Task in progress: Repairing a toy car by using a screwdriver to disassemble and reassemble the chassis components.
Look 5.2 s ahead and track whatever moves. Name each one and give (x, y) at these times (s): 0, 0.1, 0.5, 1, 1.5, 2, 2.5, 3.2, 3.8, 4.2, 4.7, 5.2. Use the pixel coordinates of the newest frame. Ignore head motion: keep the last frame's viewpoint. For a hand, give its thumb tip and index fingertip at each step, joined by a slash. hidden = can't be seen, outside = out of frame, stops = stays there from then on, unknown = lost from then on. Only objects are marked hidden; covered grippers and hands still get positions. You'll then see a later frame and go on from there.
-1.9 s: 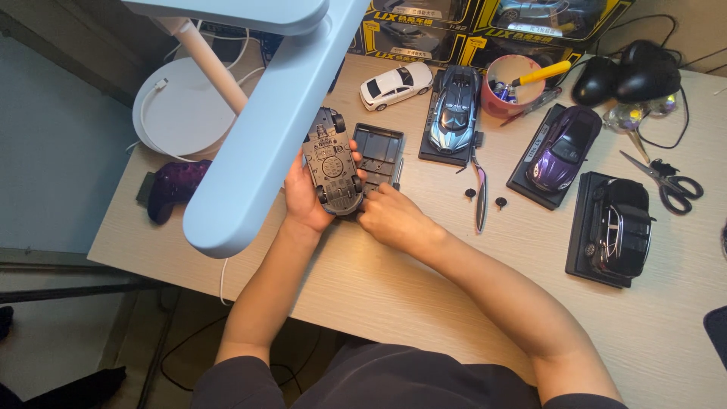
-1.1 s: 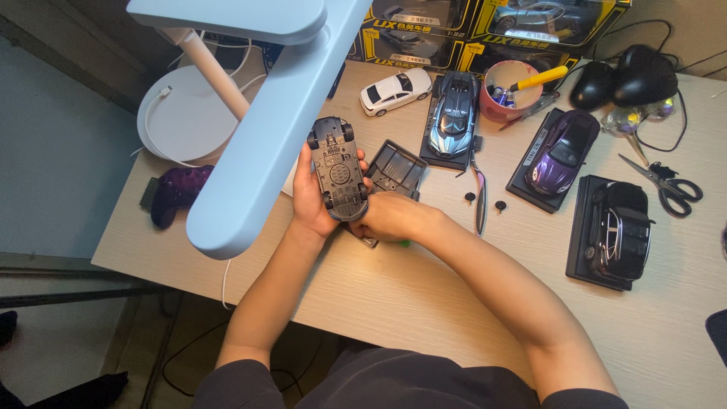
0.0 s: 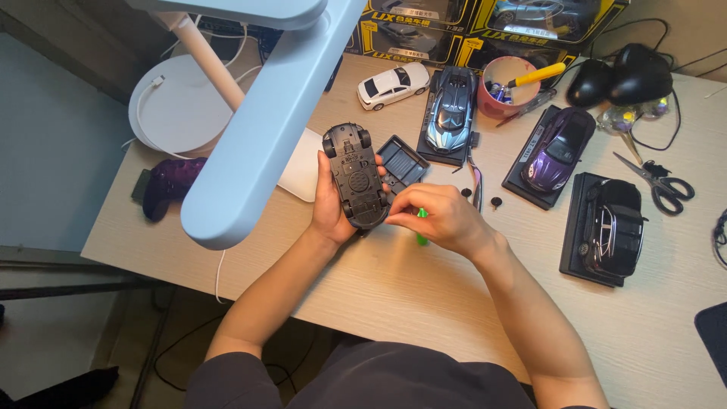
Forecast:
black toy car: (356, 176) (358, 177) (359, 179) (361, 181) (360, 182) (366, 184) (367, 186) (363, 180) stops
left hand: (318, 154)/(377, 157) (322, 156)/(381, 159) (324, 156)/(384, 161) (330, 161)/(380, 161) (364, 194)/(380, 163) (374, 200)/(384, 158) (374, 209)/(388, 167) (371, 190)/(377, 158) (376, 193)/(379, 163) (375, 191)/(381, 163) (362, 187)/(377, 157) (359, 178)/(380, 154)
right hand: (388, 219)/(392, 214) (391, 211)/(394, 211) (397, 213)/(397, 216) (410, 202)/(404, 198) (407, 206)/(406, 204) (397, 221)/(398, 220) (402, 215)/(402, 215) (378, 232)/(384, 228) (379, 234)/(385, 230) (381, 233)/(388, 228) (445, 183)/(443, 178) (437, 235)/(420, 237)

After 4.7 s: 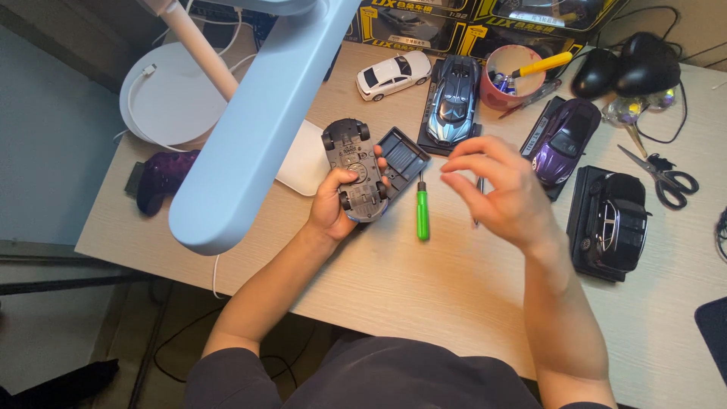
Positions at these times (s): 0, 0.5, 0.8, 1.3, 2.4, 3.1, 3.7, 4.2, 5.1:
black toy car: (354, 170) (358, 169) (367, 177) (384, 194) (412, 226) (412, 229) (414, 235) stops
green-handled screwdriver: (423, 207) (426, 208) (429, 203) (513, 169) (460, 166) (463, 182) (474, 178) (470, 182) (476, 177)
left hand: (360, 181)/(375, 150) (357, 171)/(378, 146) (359, 177)/(391, 158) (354, 161)/(405, 167) (394, 191)/(435, 209) (399, 191)/(437, 215) (404, 194)/(439, 226) stops
right hand: (445, 177)/(443, 172) (437, 229)/(419, 231) (435, 223)/(422, 222) (524, 173)/(537, 151) (465, 163)/(470, 143) (462, 169)/(499, 186) (489, 168)/(500, 160) (475, 177)/(499, 176) (463, 176)/(489, 162)

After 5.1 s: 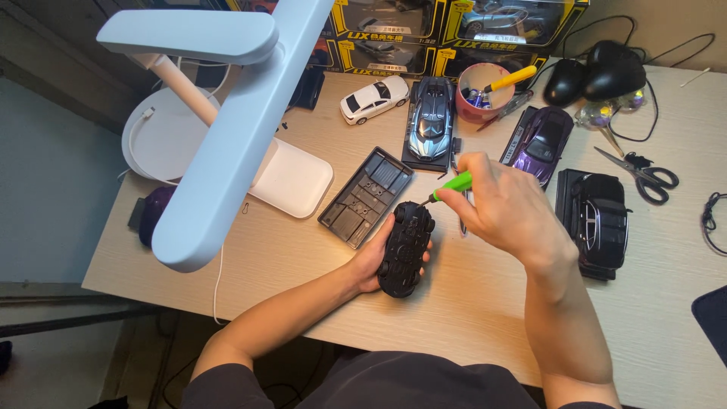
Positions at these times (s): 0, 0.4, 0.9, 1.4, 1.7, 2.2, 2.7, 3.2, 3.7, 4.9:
black toy car: (406, 249) (407, 250) (406, 249) (403, 248) (404, 249) (407, 253) (404, 250) (406, 251) (398, 235) (385, 226)
green-handled screwdriver: (450, 189) (450, 192) (451, 197) (447, 191) (448, 197) (448, 195) (447, 203) (449, 199) (480, 201) (414, 262)
left hand: (393, 209)/(429, 238) (396, 210)/(431, 240) (392, 209)/(430, 237) (402, 219)/(424, 235) (415, 247)/(421, 233) (416, 253)/(424, 236) (414, 247)/(421, 230) (414, 251)/(420, 232) (402, 230)/(417, 223) (385, 214)/(406, 213)
right hand: (440, 189)/(464, 174) (443, 184)/(475, 181) (448, 185)/(485, 188) (447, 194)/(468, 178) (445, 194)/(471, 187) (446, 191)/(458, 181) (460, 211)/(467, 200) (460, 200)/(469, 187) (480, 209)/(497, 191) (408, 277)/(418, 257)

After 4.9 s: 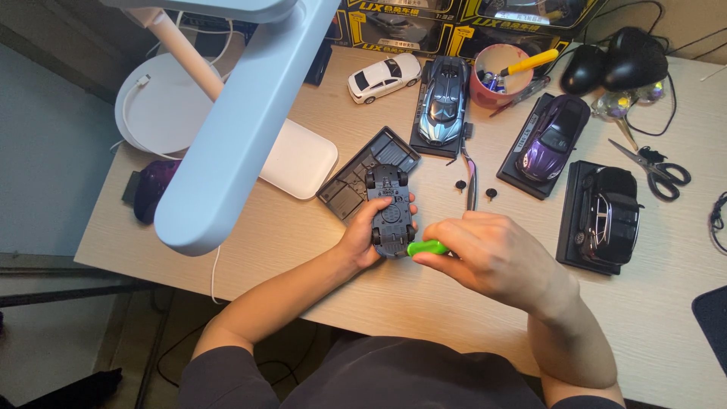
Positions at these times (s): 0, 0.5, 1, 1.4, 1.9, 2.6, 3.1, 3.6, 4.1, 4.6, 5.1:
left hand: (390, 198)/(411, 198) (390, 198)/(410, 196) (393, 204)/(401, 196) (392, 202)/(400, 195) stops
right hand: (417, 264)/(428, 244) (421, 254)/(420, 230) (435, 257)/(444, 251) (423, 256)/(438, 247) (406, 266)/(446, 253) (420, 259)/(454, 252) (419, 272)/(423, 246) (416, 259)/(452, 252) (417, 270)/(432, 230) (421, 267)/(458, 258) (423, 273)/(436, 233)

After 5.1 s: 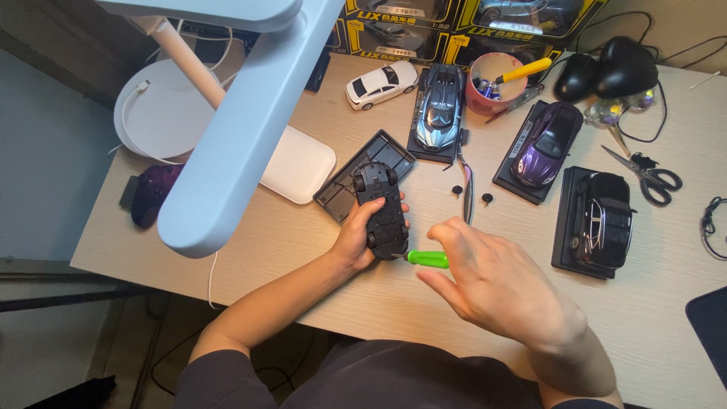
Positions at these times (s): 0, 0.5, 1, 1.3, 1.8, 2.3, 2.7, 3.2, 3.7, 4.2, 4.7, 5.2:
black toy car: (381, 210) (385, 212) (386, 215) (383, 212) (381, 211) (378, 211) (376, 208) (375, 208) (392, 216) (408, 203) (390, 213) (385, 210)
green-handled screwdriver: (421, 258) (421, 261) (424, 260) (419, 266) (422, 261) (422, 264) (424, 268) (421, 260) (473, 186) (435, 197) (476, 192) (478, 200)
left hand: (383, 199)/(400, 195) (390, 205)/(394, 196) (393, 208)/(396, 199) (389, 204)/(400, 195) (387, 204)/(395, 192) (383, 201)/(394, 194) (376, 195)/(389, 189) (378, 198)/(391, 190) (411, 219)/(399, 194) (410, 233)/(393, 174) (394, 216)/(407, 196) (382, 201)/(409, 196)
right hand: (422, 277)/(434, 237) (417, 271)/(447, 261) (409, 273)/(451, 256) (416, 281)/(445, 271) (419, 273)/(454, 263) (425, 282)/(451, 275) (421, 287)/(427, 252) (414, 277)/(450, 266) (481, 143)/(471, 163) (447, 164)/(435, 179) (490, 149)/(478, 166) (479, 174)/(471, 166)

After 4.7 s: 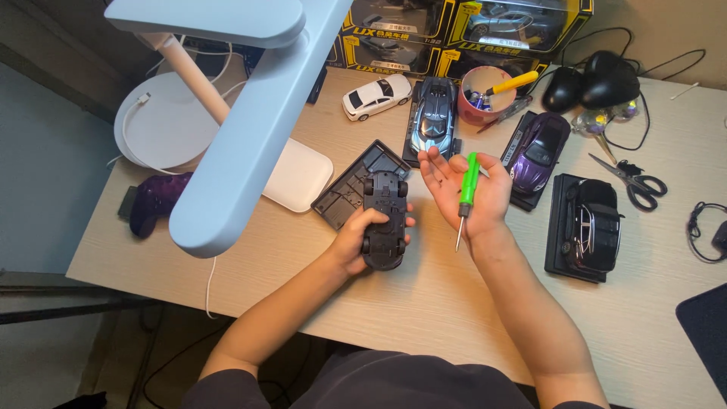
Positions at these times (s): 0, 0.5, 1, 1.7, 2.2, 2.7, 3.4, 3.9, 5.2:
green-handled screwdriver: (467, 198) (468, 205) (464, 216) (410, 201) (412, 205) (474, 200) (447, 198) (438, 209) (428, 216)
left hand: (388, 222)/(400, 202) (376, 208)/(402, 202) (373, 202)/(396, 198) (374, 204)/(396, 199) (382, 207)/(393, 200) (372, 201)/(396, 200) (371, 201)/(401, 204) (361, 195)/(395, 198) (358, 196)/(403, 205)
right hand: (479, 156)/(468, 173) (468, 180)/(461, 172) (458, 188)/(460, 194) (404, 203)/(417, 202) (402, 206)/(414, 201) (457, 209)/(457, 201) (427, 196)/(426, 193) (412, 216)/(406, 212) (403, 231)/(409, 223)

